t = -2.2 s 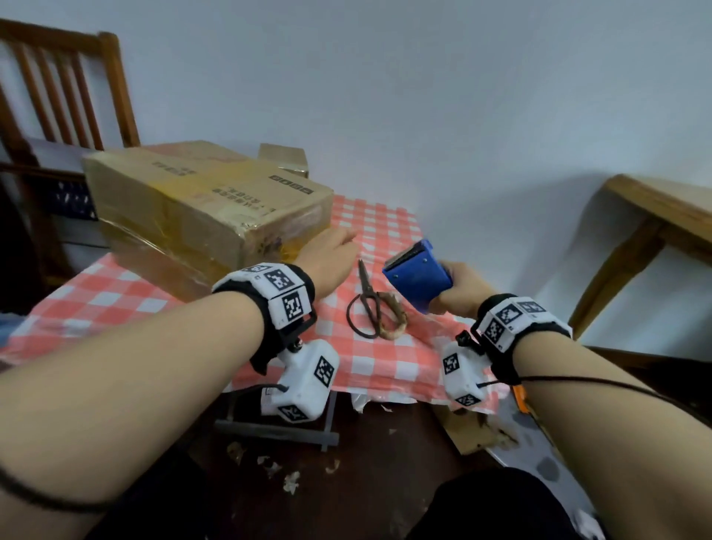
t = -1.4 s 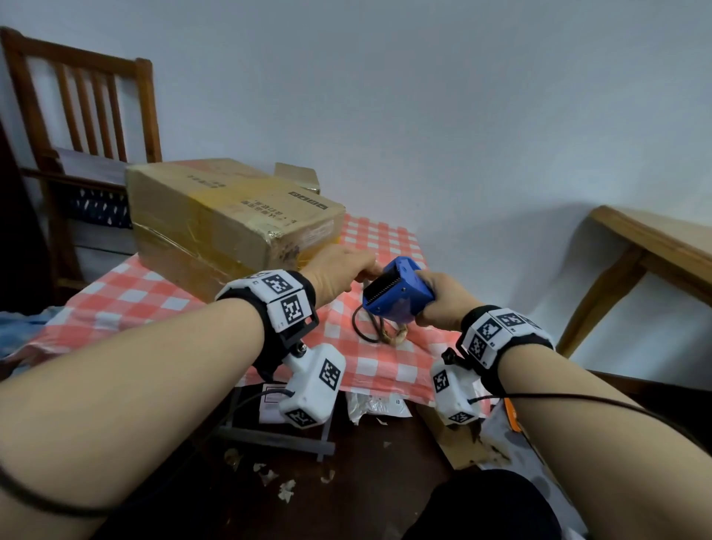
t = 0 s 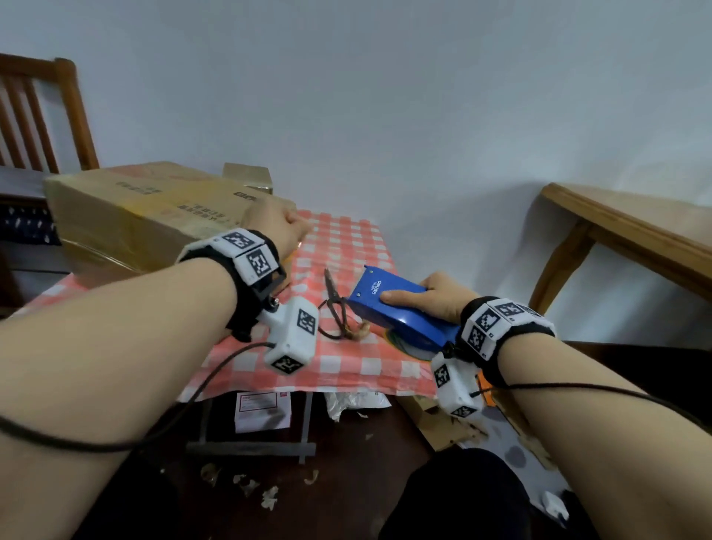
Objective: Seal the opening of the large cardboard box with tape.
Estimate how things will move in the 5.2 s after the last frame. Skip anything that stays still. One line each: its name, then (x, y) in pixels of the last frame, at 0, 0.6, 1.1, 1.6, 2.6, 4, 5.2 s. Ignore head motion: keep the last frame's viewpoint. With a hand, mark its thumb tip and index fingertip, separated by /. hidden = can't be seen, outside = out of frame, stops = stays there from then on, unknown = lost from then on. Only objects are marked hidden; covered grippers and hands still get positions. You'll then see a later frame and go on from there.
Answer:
blue tape dispenser: (400, 312) (386, 274) (357, 279) stops
strip of clear tape: hidden hidden hidden (278, 220) (206, 230) (220, 233) (223, 231)
left hand: (305, 218)/(295, 233) (337, 203)/(338, 209) (322, 211)/(332, 223) (232, 187)/(250, 199) (145, 227)/(168, 206) (208, 258)/(205, 217) (209, 259)/(206, 219)
right hand: (381, 295)/(407, 314) (392, 283)/(400, 287) (370, 243)/(359, 252) (308, 227)/(312, 227) (235, 224)/(234, 222) (242, 235)/(242, 227) (276, 217)/(284, 192)

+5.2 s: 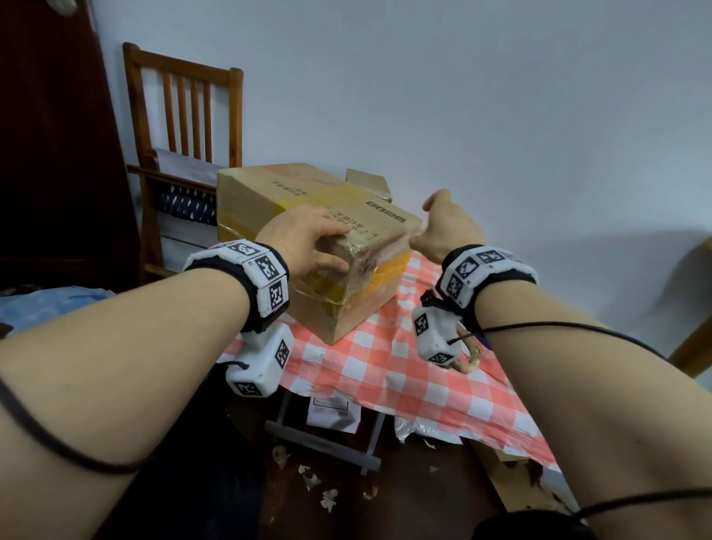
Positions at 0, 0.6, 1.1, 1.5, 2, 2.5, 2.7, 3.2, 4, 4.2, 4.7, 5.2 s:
strip of clear tape: (365, 241) (357, 244) (356, 244) (352, 237) (347, 236) (340, 235) (340, 238) (359, 251) (386, 247) (397, 244) (372, 246) (350, 240)
left hand: (349, 266)/(350, 226) (349, 265)/(350, 225) (336, 253)/(347, 220) (340, 233)/(347, 222) (327, 226)/(346, 221) (313, 235)/(348, 218) (314, 237)/(349, 220) (366, 261)/(355, 233) (378, 243)/(361, 218) (382, 237)/(360, 214) (368, 259)/(359, 240) (359, 268)/(356, 226)
right hand: (411, 233)/(423, 210) (366, 253)/(358, 237) (373, 256)/(354, 250) (339, 239)/(352, 245) (341, 277)/(353, 266) (329, 249)/(346, 265) (328, 263)/(338, 240) (347, 290)/(349, 241) (403, 246)/(367, 234) (404, 249)/(367, 243) (386, 241)/(370, 235) (374, 228)/(368, 219)

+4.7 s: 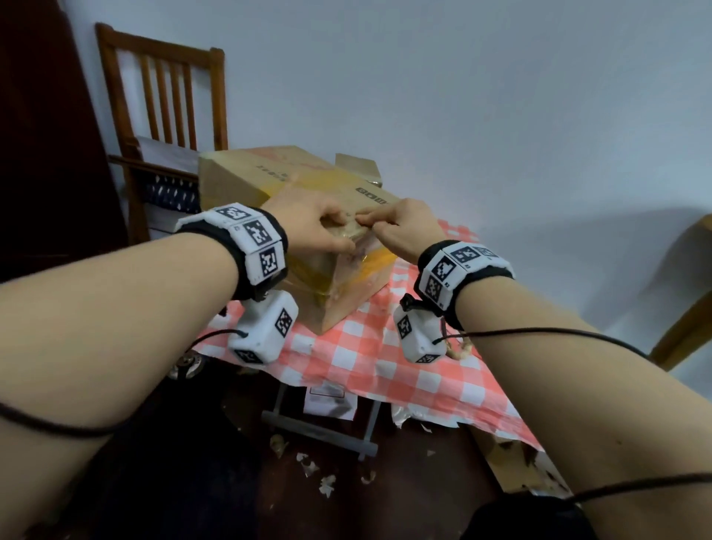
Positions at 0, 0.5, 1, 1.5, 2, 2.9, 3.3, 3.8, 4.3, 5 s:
strip of clear tape: (353, 232) (331, 225) stops
left hand: (355, 246)/(345, 226) (346, 255)/(342, 212) (347, 256)/(326, 200) (349, 253)/(329, 193) (350, 254)/(331, 193) (346, 252)/(326, 191) (345, 252)/(323, 190) (347, 251)/(324, 184) (323, 207)/(326, 200) (360, 252)/(331, 206)
right hand: (374, 227)/(358, 222) (361, 214)/(355, 204) (327, 217)/(346, 205) (349, 224)/(358, 197) (378, 222)/(360, 204) (332, 205)/(333, 231) (328, 229)/(320, 201) (325, 217)/(331, 191) (317, 249)/(332, 224) (354, 247)/(342, 222)

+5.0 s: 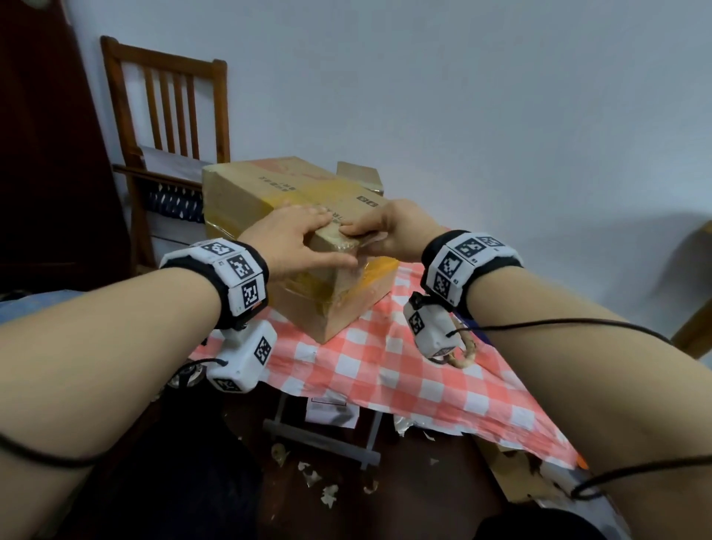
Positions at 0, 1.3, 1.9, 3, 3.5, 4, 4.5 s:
left hand: (360, 261)/(332, 215) (348, 265)/(333, 214) (352, 265)/(336, 221) (352, 267)/(331, 218) (349, 268)/(328, 222) (340, 295)/(328, 224) (326, 306)/(324, 220)
right hand: (355, 255)/(342, 230) (348, 250)/(352, 246) (390, 233)/(389, 222) (340, 231)/(359, 224) (356, 217)/(362, 209) (323, 214)/(344, 221) (315, 284)/(339, 242)

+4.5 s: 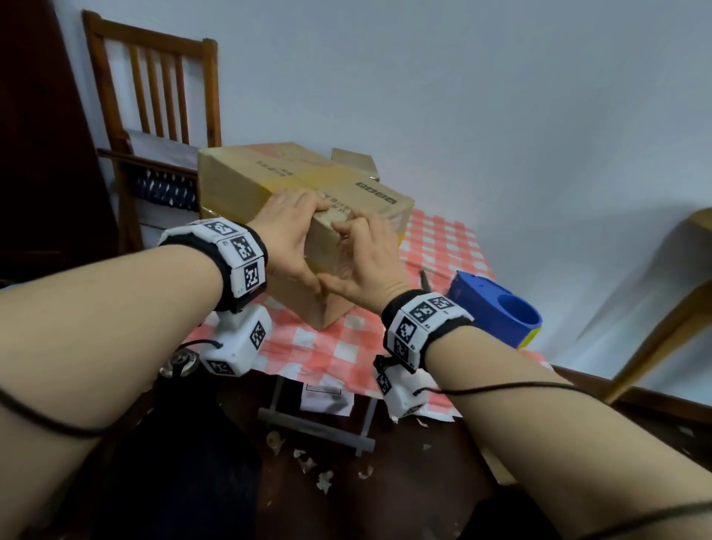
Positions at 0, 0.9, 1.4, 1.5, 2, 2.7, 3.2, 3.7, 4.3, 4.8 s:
left hand: (325, 293)/(323, 206) (354, 254)/(325, 204) (350, 261)/(327, 202) (350, 263)/(326, 203) (349, 263)/(327, 207) (349, 264)/(328, 203) (349, 265)/(327, 203) (351, 262)/(326, 202) (348, 263)/(327, 202) (344, 283)/(329, 199)
right hand: (314, 271)/(338, 228) (360, 236)/(353, 216) (356, 241)/(350, 218) (347, 248)/(350, 217) (367, 242)/(363, 216) (373, 225)/(373, 219) (353, 218)/(373, 211) (363, 211)/(367, 200) (371, 229)/(366, 212) (348, 252)/(359, 213)

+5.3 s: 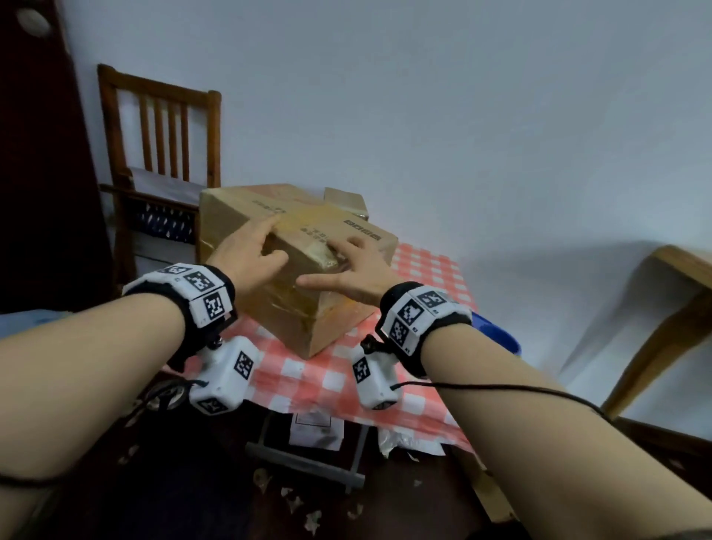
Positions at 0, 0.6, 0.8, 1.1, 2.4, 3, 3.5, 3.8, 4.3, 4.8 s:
large cardboard box: (295, 259) (293, 256) (294, 254) (291, 253) (268, 261) stops
strip of clear tape: (327, 257) (325, 265) (331, 267) (339, 270) hidden hidden hidden hidden hidden hidden
left hand: (281, 250)/(279, 210) (217, 209)/(187, 207) (234, 191)/(188, 191) (236, 188)/(189, 193) (354, 261)/(312, 243) (325, 239)/(317, 251) (326, 239)/(318, 248) (327, 239)/(315, 251) (321, 235)/(314, 249) (319, 226)/(308, 254)
right hand: (300, 276)/(329, 240) (307, 268)/(330, 238) (314, 272)/(338, 242) (330, 276)/(345, 249) (372, 276)/(354, 247) (344, 268)/(335, 255) (328, 270)/(336, 259) (333, 272)/(347, 281) (307, 277)/(313, 260) (315, 291)/(317, 273)

